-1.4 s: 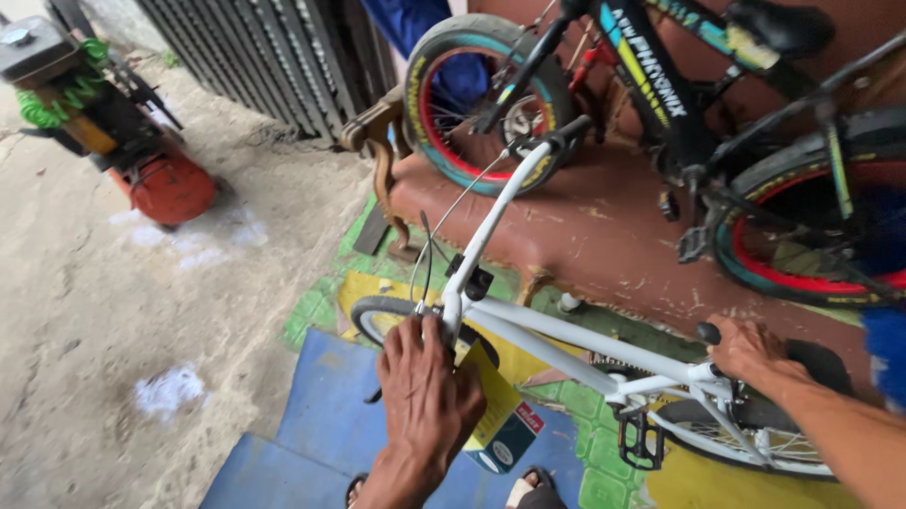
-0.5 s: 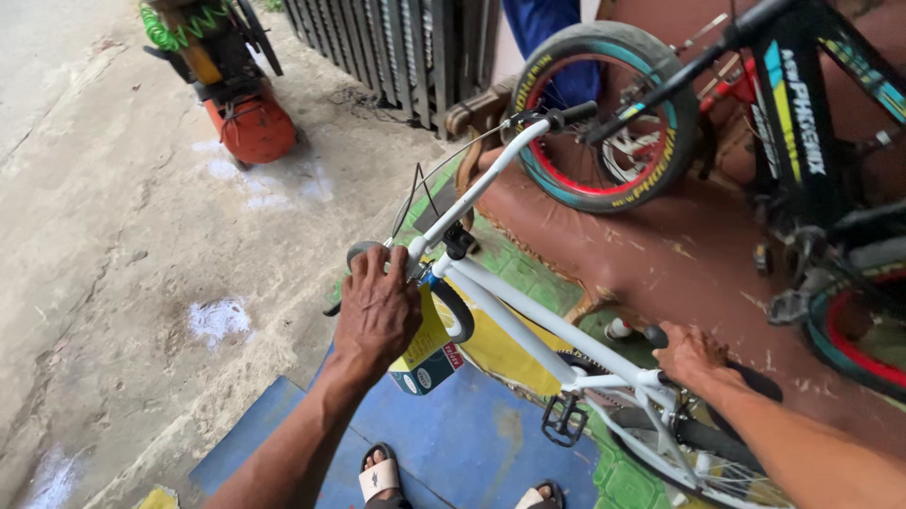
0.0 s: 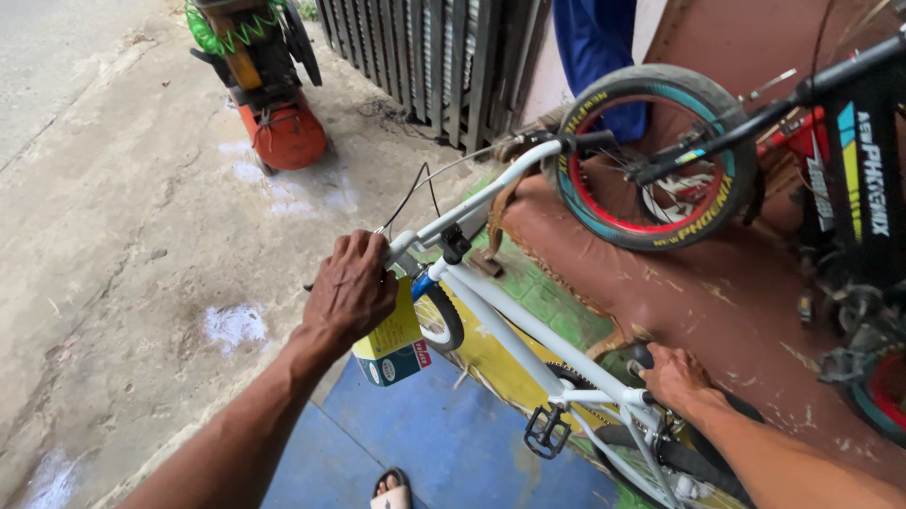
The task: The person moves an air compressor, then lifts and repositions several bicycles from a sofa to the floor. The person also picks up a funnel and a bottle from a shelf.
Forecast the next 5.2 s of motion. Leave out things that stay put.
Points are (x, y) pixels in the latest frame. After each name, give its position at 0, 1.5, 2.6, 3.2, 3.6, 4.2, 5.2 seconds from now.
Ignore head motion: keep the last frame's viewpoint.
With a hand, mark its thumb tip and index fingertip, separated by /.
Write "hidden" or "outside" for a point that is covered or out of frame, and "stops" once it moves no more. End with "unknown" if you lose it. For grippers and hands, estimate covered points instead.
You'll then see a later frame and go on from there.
white BMX bicycle: (521, 339) (468, 269) (395, 186) (406, 156) (409, 157) (411, 161) (397, 124)
left hand: (390, 275)/(380, 254) (320, 132)/(317, 121) (272, 87)/(274, 74) (289, 56)/(295, 37) (382, 81)/(374, 58) (369, 88)/(372, 71) (365, 49)/(372, 42)
right hand: (642, 373)/(652, 360) (582, 334)/(594, 311) (485, 259)/(505, 247) (479, 225)/(497, 214) (468, 215)/(483, 207) (467, 217)/(489, 208) (450, 179)/(466, 177)

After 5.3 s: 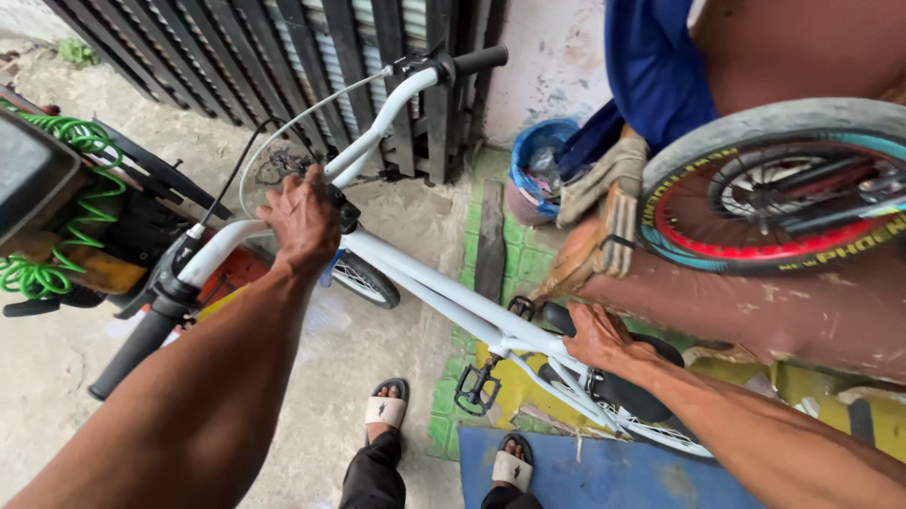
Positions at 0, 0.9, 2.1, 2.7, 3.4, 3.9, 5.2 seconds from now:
white BMX bicycle: (444, 297) (432, 270) (422, 269) (426, 255) (423, 258) (422, 257) (433, 256)
left hand: (320, 194)/(321, 179) (303, 151)/(294, 131) (316, 135)/(300, 135) (325, 115)/(318, 120) (335, 122)/(319, 115) (333, 112)/(316, 109) (355, 144)/(328, 99)
right hand: (566, 338)/(574, 315) (534, 280)/(536, 259) (517, 266)/(521, 256) (512, 265)/(519, 262) (510, 269)/(516, 263) (500, 271)/(521, 254) (511, 272)/(545, 231)

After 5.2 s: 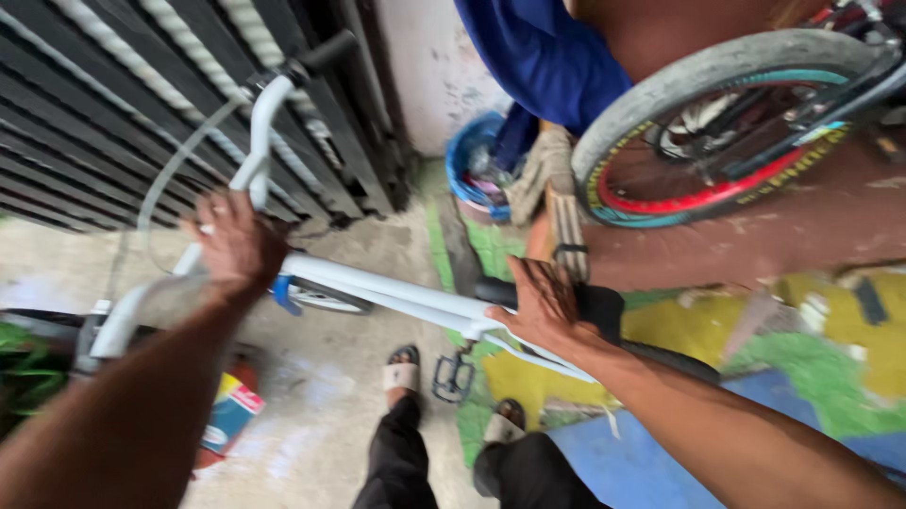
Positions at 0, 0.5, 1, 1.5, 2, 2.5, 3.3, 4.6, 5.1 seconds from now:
white BMX bicycle: (411, 300) (384, 284) stops
black Phoenix bicycle with yellow saddle: (842, 113) (842, 113) (842, 113) (842, 113) (842, 113) (842, 113) (842, 113) outside (877, 28)
left hand: (285, 228)/(239, 193) (415, 259)/(405, 242) (471, 226)/(484, 220) (475, 265)/(505, 283) (621, 349)/(593, 370) outside unknown
right hand: (491, 310)/(512, 255) (511, 263)/(517, 256) (509, 245)/(478, 232) (514, 252)/(499, 264) (646, 399)/(632, 380) outside outside outside outside

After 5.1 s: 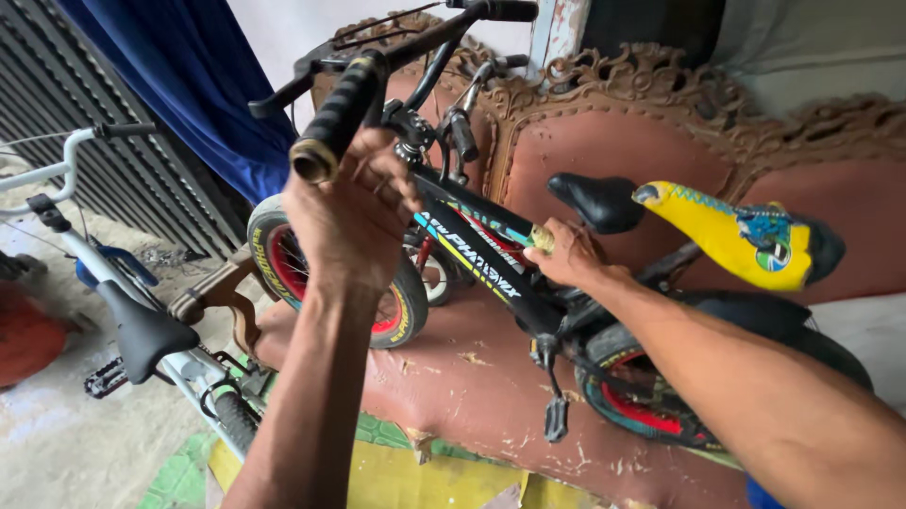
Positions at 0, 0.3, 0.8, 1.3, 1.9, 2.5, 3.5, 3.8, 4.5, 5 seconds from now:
black Phoenix bicycle with yellow saddle: (495, 269) (497, 278) (488, 285) (487, 288) (478, 292) (484, 311) (515, 392) (481, 447) outside outside
left hand: (313, 132)/(383, 144) (425, 152)/(436, 180) (422, 161)/(372, 180) (406, 144)/(391, 150) (380, 153)/(374, 164) (372, 122)/(365, 135) (410, 165)/(400, 183) (345, 217)/(329, 238) outside outside
right hand: (528, 252)/(546, 233) (526, 262)/(544, 240) (547, 297)/(552, 260) (560, 308)/(558, 283) (560, 312)/(582, 309) (575, 336)/(585, 325) outside/(605, 453) outside outside outside

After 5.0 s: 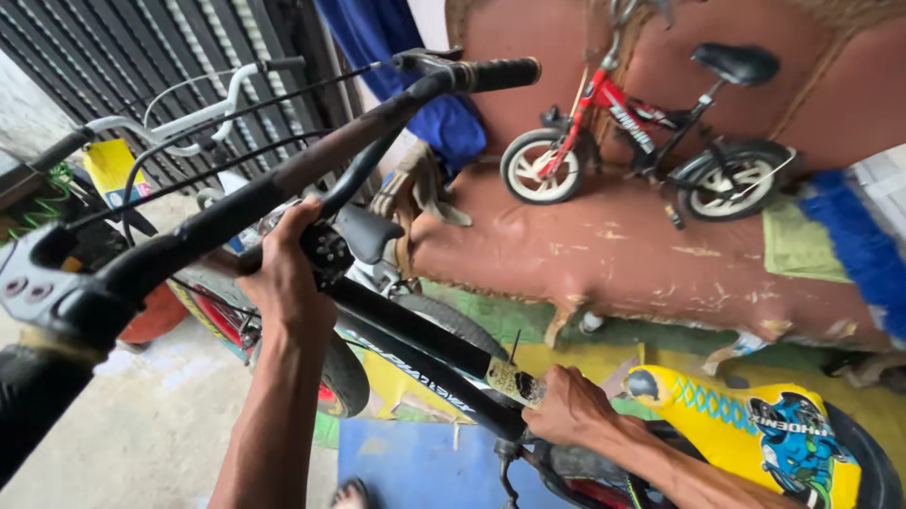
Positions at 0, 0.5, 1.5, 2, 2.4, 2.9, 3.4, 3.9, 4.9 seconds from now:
black Phoenix bicycle with yellow saddle: (432, 361) (307, 359) (273, 334) (274, 322) (279, 316) (275, 305) outside stops
left hand: (308, 208)/(296, 211) (191, 249)/(192, 247) (190, 247)/(193, 251) (203, 242)/(207, 248) (216, 241)/(217, 246) (220, 231)/(218, 233) (242, 245)/(218, 252) (355, 208)/(342, 201) (804, 86)/(775, 90)
right hand: (529, 413)/(552, 390) (411, 413)/(431, 402) (348, 374)/(365, 362) (343, 364)/(361, 360) (345, 353)/(363, 348) (328, 342)/(349, 329) (279, 304)/(296, 284) (438, 239)/(460, 213) (761, 260)/(767, 247)

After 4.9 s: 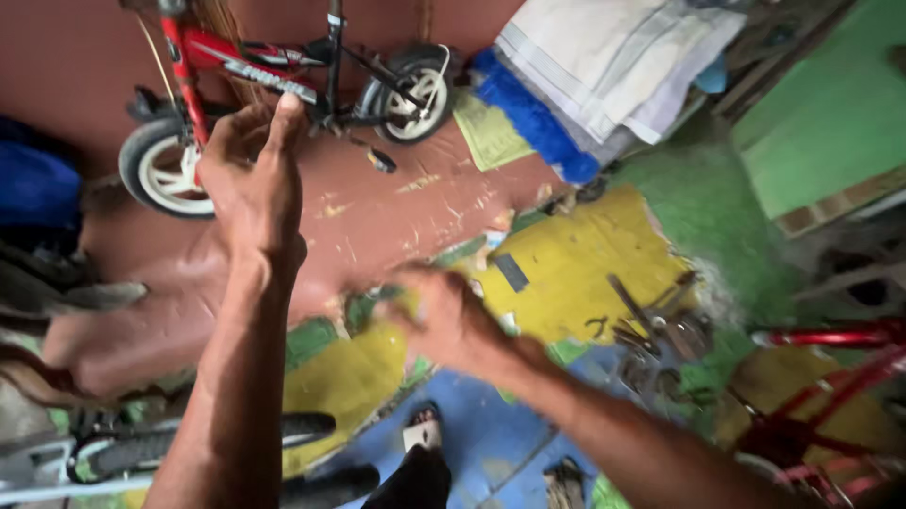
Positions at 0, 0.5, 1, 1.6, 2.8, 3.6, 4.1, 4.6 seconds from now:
small red child's bicycle: (283, 78) (283, 78) (287, 110) (280, 138) (291, 124) stops
left hand: (284, 116)/(276, 117) outside outside outside outside outside stops
right hand: (379, 317)/(383, 291) (362, 75)/(357, 65) outside (309, 10)/outside outside outside outside outside

